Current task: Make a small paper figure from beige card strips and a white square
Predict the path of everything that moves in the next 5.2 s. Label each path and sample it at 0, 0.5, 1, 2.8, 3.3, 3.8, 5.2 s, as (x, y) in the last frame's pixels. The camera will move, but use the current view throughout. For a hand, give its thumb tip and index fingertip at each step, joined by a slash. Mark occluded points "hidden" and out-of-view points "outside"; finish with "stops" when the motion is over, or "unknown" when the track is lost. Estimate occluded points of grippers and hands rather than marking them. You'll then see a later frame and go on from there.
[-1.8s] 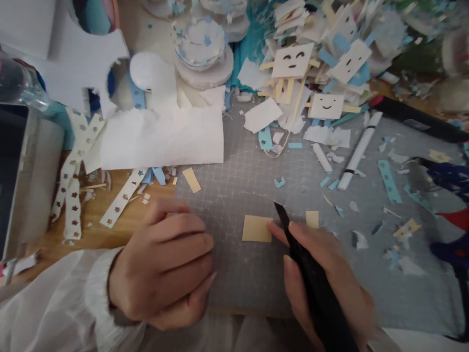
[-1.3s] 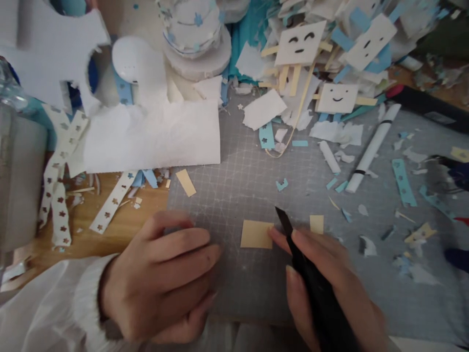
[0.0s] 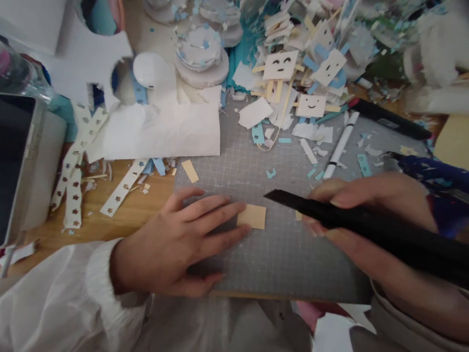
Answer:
black utility knife: (374, 230) (363, 220) (344, 245) (368, 222) (358, 226) (346, 238) (335, 252)
left hand: (223, 271)/(249, 233) (225, 270)/(250, 231) (225, 265)/(250, 229) (216, 275)/(244, 230) (212, 278)/(243, 230) (211, 278)/(241, 232) (219, 264)/(241, 230)
right hand: (317, 221)/(325, 204) (312, 204)/(313, 176) (287, 215)/(272, 208) (336, 216)/(336, 181) (319, 221)/(289, 214) (281, 228)/(271, 223) (288, 241)/(272, 234)

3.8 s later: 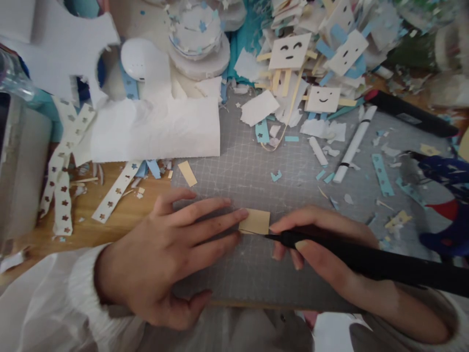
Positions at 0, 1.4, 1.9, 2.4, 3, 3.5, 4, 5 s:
black utility knife: (366, 259) (353, 275) (349, 265) (357, 257) (366, 265) (366, 265) (366, 279) (307, 273)
left hand: (211, 292)/(243, 241) (219, 277)/(243, 238) (219, 273)/(246, 236) (215, 272)/(245, 244) (216, 271)/(243, 246) (216, 272)/(239, 247) (218, 275)/(249, 238) (214, 269)/(248, 235)
right hand: (288, 240)/(276, 235) (296, 256)/(279, 249) (305, 249)/(285, 247) (299, 247)/(298, 237) (296, 251)/(311, 251) (295, 249)/(310, 248) (308, 266)/(292, 237) (271, 260)/(264, 252)

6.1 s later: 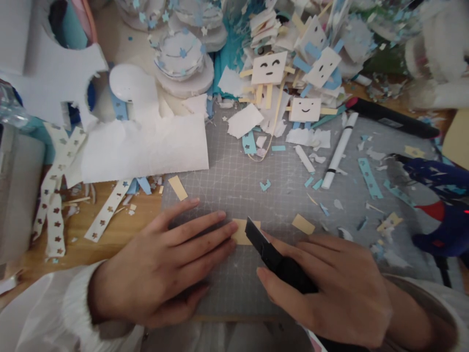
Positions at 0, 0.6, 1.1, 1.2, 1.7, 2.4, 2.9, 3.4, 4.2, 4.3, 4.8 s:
black utility knife: (300, 281) (300, 277) (362, 280) (360, 273) (344, 275) (335, 276) (336, 286) (348, 282) (391, 299) (397, 304) outside
left hand: (209, 283)/(238, 247) (209, 285)/(236, 250) (209, 282)/(234, 251) (209, 282)/(234, 253) (209, 287)/(234, 250) (206, 285)/(231, 252) (204, 283)/(232, 251) (199, 278)/(236, 252) (220, 238)/(244, 238) (221, 239)/(248, 237) (227, 270)/(244, 253)
right hand: (264, 262)/(257, 254) (270, 264)/(257, 264) (348, 285)/(314, 233) (330, 263)/(307, 240) (283, 261)/(278, 255) (277, 264)/(275, 253) (280, 273)/(273, 265) (281, 266)/(281, 254) (278, 268)/(278, 268) (282, 267)/(287, 269) (375, 235)/(358, 230)

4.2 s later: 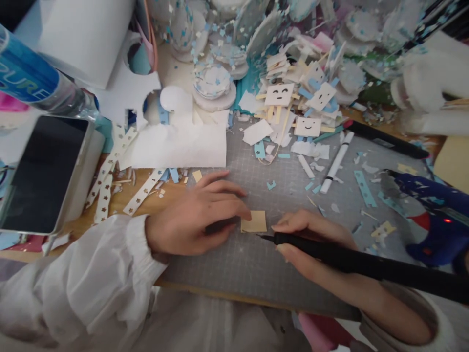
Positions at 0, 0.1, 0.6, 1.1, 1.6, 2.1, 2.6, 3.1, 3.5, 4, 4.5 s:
black utility knife: (363, 264) (366, 266) (434, 260) outside (457, 310) (396, 283) (386, 274) (351, 293) (309, 282) (298, 292) (290, 306)
beige card rectangle: (254, 222) (253, 221) (253, 227) (243, 243) (238, 238) (235, 234) (236, 238) stops
left hand: (232, 220)/(251, 221) (233, 220)/(254, 221) (235, 246)/(250, 235) (238, 293)/(252, 264) (258, 295)/(263, 249) (244, 283)/(249, 246) (232, 294)/(246, 250) (233, 280)/(243, 248) (235, 276)/(242, 249) (235, 274)/(243, 248) (237, 278)/(242, 250)
right hand: (278, 246)/(278, 245) (282, 245)/(285, 244) (351, 216)/(340, 212) (336, 231)/(357, 216) (325, 233)/(343, 221) (312, 232)/(321, 220) (301, 221)/(307, 208) (280, 249)/(278, 235) (274, 255)/(266, 241) (262, 256)/(256, 262) (262, 263)/(254, 269)

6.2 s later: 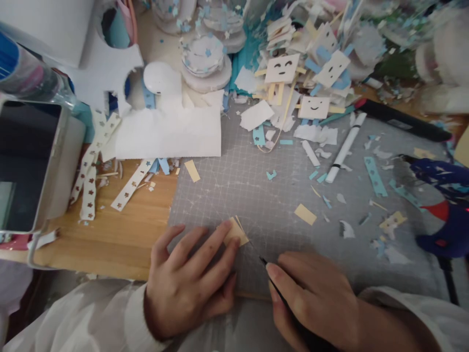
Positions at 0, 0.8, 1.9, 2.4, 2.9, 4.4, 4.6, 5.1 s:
black utility knife: (300, 318) (338, 343) (137, 173) (117, 101) stops
beige card rectangle: (235, 233) (233, 237) (231, 247) (231, 247) (254, 251) (285, 210) (264, 346) (314, 296)
torn white paper sheet: (169, 128) (169, 128) (169, 128) (169, 128) (170, 125) (114, 244) (170, 266) (230, 282)
right hand: (275, 267)/(275, 288) (306, 310)/(296, 296) (332, 272)/(402, 240) (315, 312)/(295, 296) (266, 299)/(248, 279) (312, 235)/(287, 222) outside/(284, 350) (353, 321)/(334, 302)

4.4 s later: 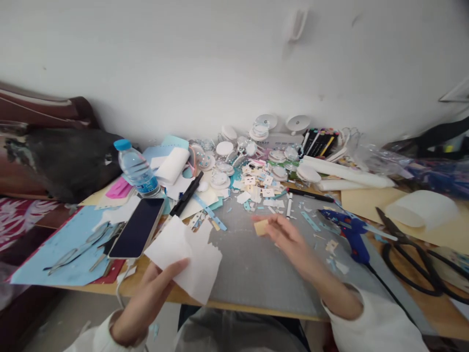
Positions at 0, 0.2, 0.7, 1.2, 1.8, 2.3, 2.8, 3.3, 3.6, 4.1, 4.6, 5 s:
beige card rectangle: (262, 227) (264, 285) (285, 267) (312, 239) (272, 278) (263, 268) (251, 270) (246, 266) stops
torn white paper sheet: (185, 257) (213, 272) (247, 274) (250, 272) (260, 280) (267, 265) (259, 258) stops
left hand: (187, 256)/(185, 239) (211, 268)/(212, 249) (248, 272)/(248, 270) (262, 281)/(267, 314) (246, 322)/(258, 310) (264, 314)/(268, 278) (234, 305)/(252, 285) (230, 305)/(249, 280) (233, 297)/(247, 282) (232, 299)/(246, 285) (233, 298)/(244, 287) (230, 298)/(241, 289)
right hand: (265, 225)/(262, 229) (271, 271)/(270, 278) (293, 261)/(291, 265) (321, 247)/(322, 247) (285, 293)/(273, 288) (271, 284)/(261, 281) (255, 280)/(247, 278) (250, 272)/(243, 274) (252, 275)/(241, 272) (255, 275)/(244, 274) (254, 279)/(243, 275) (251, 280)/(243, 276)

